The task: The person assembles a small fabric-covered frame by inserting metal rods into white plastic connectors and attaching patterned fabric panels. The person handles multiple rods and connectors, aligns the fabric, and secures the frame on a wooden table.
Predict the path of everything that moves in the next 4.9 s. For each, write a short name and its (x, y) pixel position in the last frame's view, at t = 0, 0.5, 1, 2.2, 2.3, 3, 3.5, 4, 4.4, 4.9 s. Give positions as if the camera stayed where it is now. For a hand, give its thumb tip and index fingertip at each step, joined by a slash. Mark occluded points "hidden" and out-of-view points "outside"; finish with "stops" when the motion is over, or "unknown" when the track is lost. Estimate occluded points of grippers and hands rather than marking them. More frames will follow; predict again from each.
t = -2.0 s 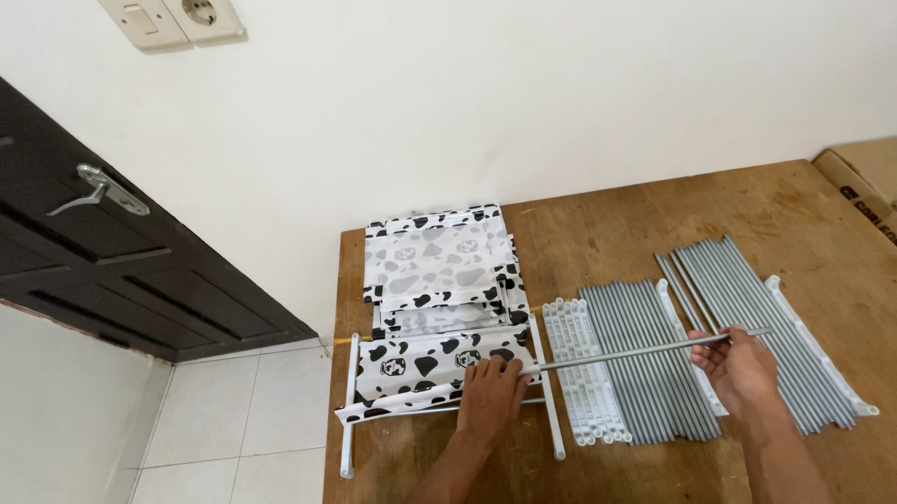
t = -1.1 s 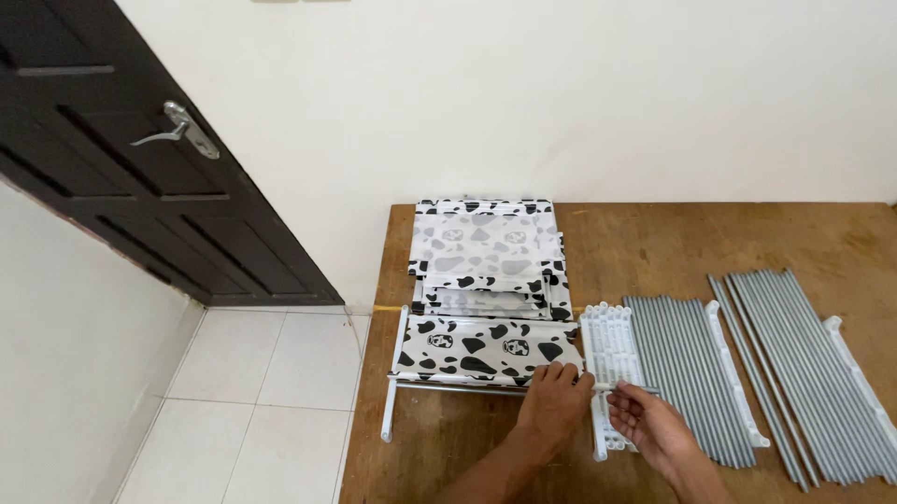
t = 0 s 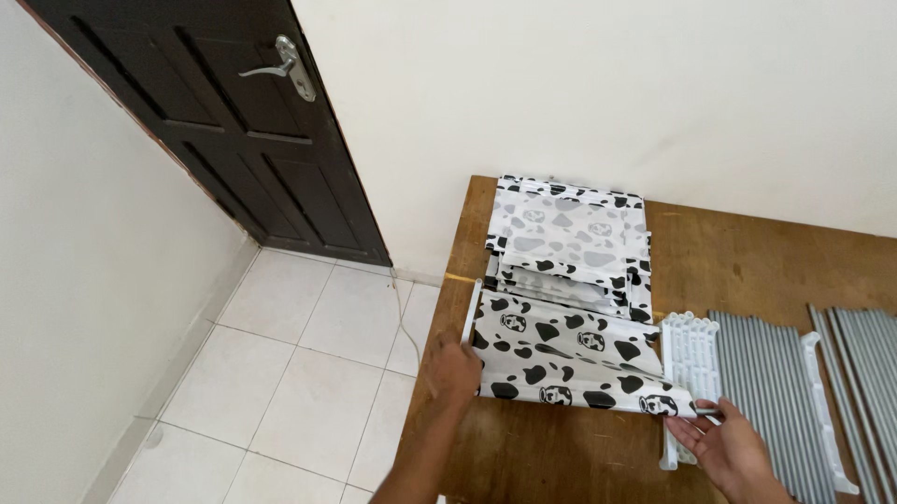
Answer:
cow-print fabric shelf frame: (568, 356) (574, 358) (575, 357) (566, 360) (568, 361) (581, 329) (595, 342) (590, 354) (598, 353) (596, 359)
gray metal rod: (705, 412) (704, 423) (700, 422) (685, 438) (685, 440) (688, 364) hidden hidden hidden hidden
left hand: (467, 342)/(454, 338) (466, 370)/(468, 382) (466, 363)/(472, 376) (457, 360)/(464, 367) (456, 360)/(464, 368) (467, 303)/(469, 308) (471, 263)/(462, 312) (499, 317)/(491, 309) (507, 318)/(509, 306) (579, 337)/(574, 304)
right hand: (724, 403)/(698, 406) (720, 417)/(700, 420) (708, 411)/(687, 413) (686, 440)/(700, 444) (676, 446)/(705, 447) (712, 406)/(751, 362) (754, 332)/(764, 316) (740, 330)/(747, 325) (743, 334)/(750, 324) (728, 333)/(735, 318)

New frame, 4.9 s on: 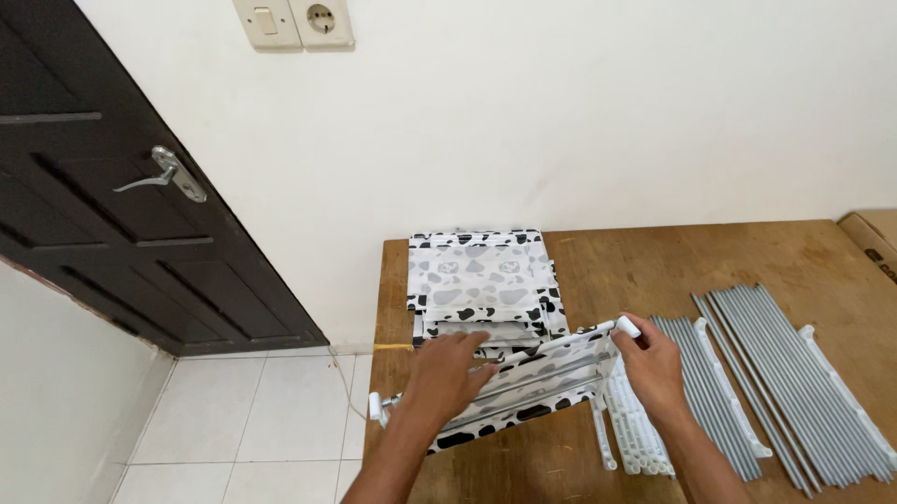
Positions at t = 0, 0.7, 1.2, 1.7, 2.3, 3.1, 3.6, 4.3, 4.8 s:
cow-print fabric shelf frame: (516, 386) (523, 393) (461, 448) (553, 431) (554, 429) (550, 426) (554, 430) (560, 413) (528, 415)
left hand: (493, 370)/(483, 341) (546, 361)/(536, 340) (588, 346)/(584, 333) (586, 350)/(587, 341) (575, 353)/(583, 339) (580, 353)/(584, 349) (580, 355)/(575, 354) (581, 346)/(574, 352) (545, 339)/(519, 329)
right hand: (614, 331)/(619, 317) (608, 336)/(614, 318) (600, 343)/(595, 330) (599, 347)/(595, 338) (596, 346)/(598, 334) (594, 347)/(582, 335) (591, 347)/(581, 335) (589, 347)/(580, 334) (615, 321)/(613, 311)

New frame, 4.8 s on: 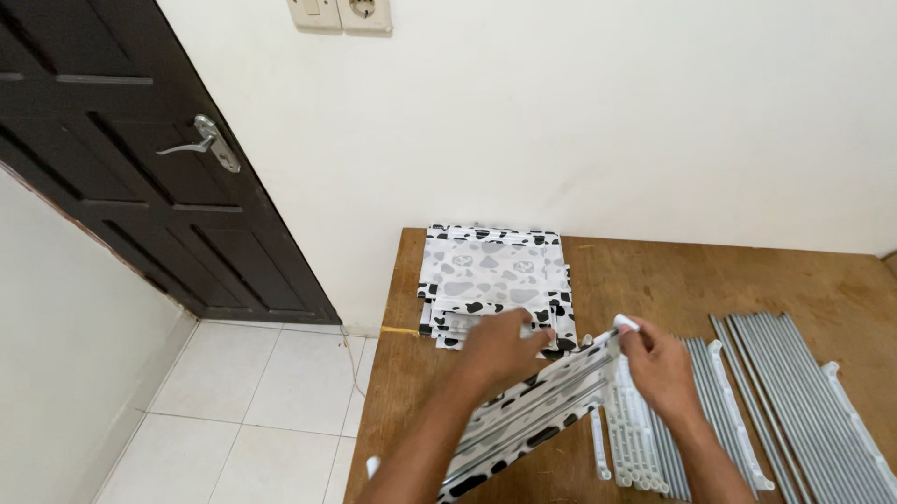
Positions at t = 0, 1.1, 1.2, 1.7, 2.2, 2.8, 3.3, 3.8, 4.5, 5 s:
cow-print fabric shelf frame: (526, 413) (535, 340) (536, 342) (539, 353) (550, 365) (570, 305) (561, 312) (581, 289) (574, 258) (584, 237)
left hand: (550, 339)/(525, 328) (379, 229)/(426, 249) (378, 232)/(428, 236) (393, 230)/(442, 233) (385, 207)/(435, 209) (405, 235)/(431, 249) (387, 232)/(425, 240) (411, 220)/(443, 226) (410, 226)/(432, 222) (412, 229)/(429, 226)
right hand: (624, 331)/(624, 321) (757, 250)/(683, 263) (751, 255)/(685, 266) (740, 273)/(678, 281) (758, 275)/(693, 291) (801, 246)/(727, 248) (754, 259)/(723, 264) (773, 230)/(728, 242) (766, 245)/(725, 265) (779, 219)/(740, 239)

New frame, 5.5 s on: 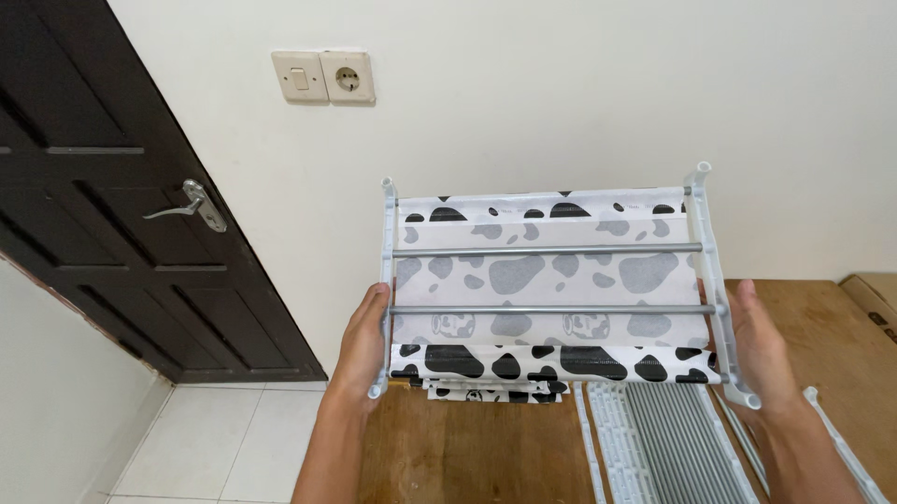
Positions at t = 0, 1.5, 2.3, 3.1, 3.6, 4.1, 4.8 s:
cow-print fabric shelf frame: (549, 286) (528, 324) (529, 336) (529, 349) (530, 348) (509, 377) outside
left hand: (381, 287)/(402, 280) (388, 313)/(383, 283) (403, 311)/(398, 303) (411, 327)/(399, 315) (414, 313)/(402, 319) (399, 338)/(398, 349) (370, 476)/(377, 461)
right hand: (743, 286)/(687, 287) (680, 315)/(680, 302) (653, 320)/(648, 324) (651, 335)/(637, 333) (644, 322)/(632, 330) (615, 353)/(606, 372) (566, 495)/(569, 497)

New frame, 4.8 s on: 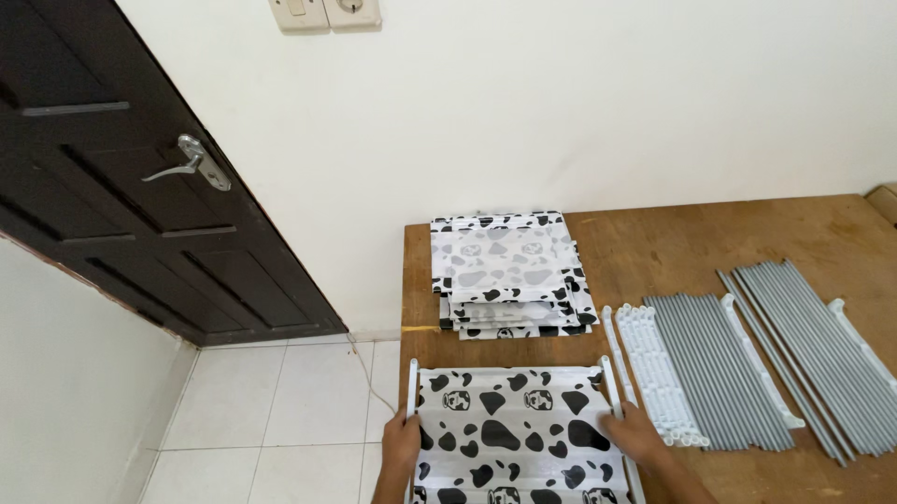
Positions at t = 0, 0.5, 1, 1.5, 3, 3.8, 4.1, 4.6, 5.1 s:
cow-print fabric shelf frame: (516, 437) (522, 437) (512, 440) (510, 436) (521, 436) (519, 434) (518, 386) (603, 284) (670, 233)
left hand: (414, 417)/(418, 404) (423, 421)/(420, 415) (443, 451)/(415, 421) (441, 449)/(414, 419) (417, 461)/(422, 469) (417, 454)/(422, 455) (410, 418)/(420, 416) (505, 310)/(519, 314) (587, 245)/(596, 251)
right hand: (603, 415)/(605, 417) (615, 419)/(626, 403) (590, 459)/(615, 421) (585, 460)/(610, 428) (630, 475)/(627, 474) (631, 473)/(629, 470) (661, 422)/(654, 411) (660, 333)/(643, 332) (805, 271)/(795, 271)

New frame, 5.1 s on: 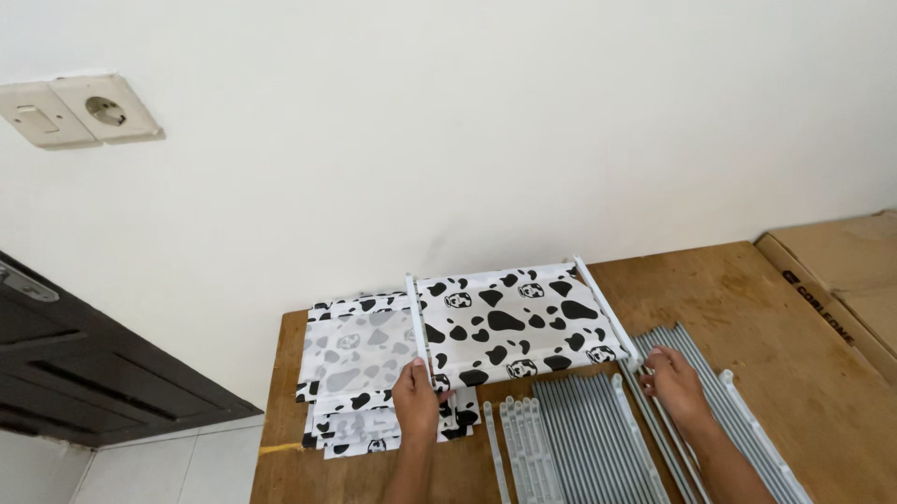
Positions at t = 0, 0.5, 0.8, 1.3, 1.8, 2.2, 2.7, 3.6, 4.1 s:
cow-print fabric shelf frame: (516, 325) (540, 309) (541, 309) (532, 309) (537, 305) (530, 307) (528, 310) (531, 311) (535, 313)
bunch of long gray metal rods: (722, 413) (722, 413) (722, 413) (722, 413) (661, 390) (660, 383) (664, 385) (659, 386) (670, 388)
left hand: (418, 361)/(435, 361) (453, 337)/(463, 341) (455, 349)/(460, 351) (448, 353)/(457, 351) (450, 349)/(461, 348) (448, 351)/(459, 350) stops
right hand: (657, 352)/(651, 347) (644, 340)/(642, 340) (647, 333)/(641, 329) (647, 324)/(636, 322) (585, 353)/(591, 341) (587, 350)/(587, 345) (601, 364)/(597, 344) (592, 346)/(604, 337) (607, 365)/(613, 349)

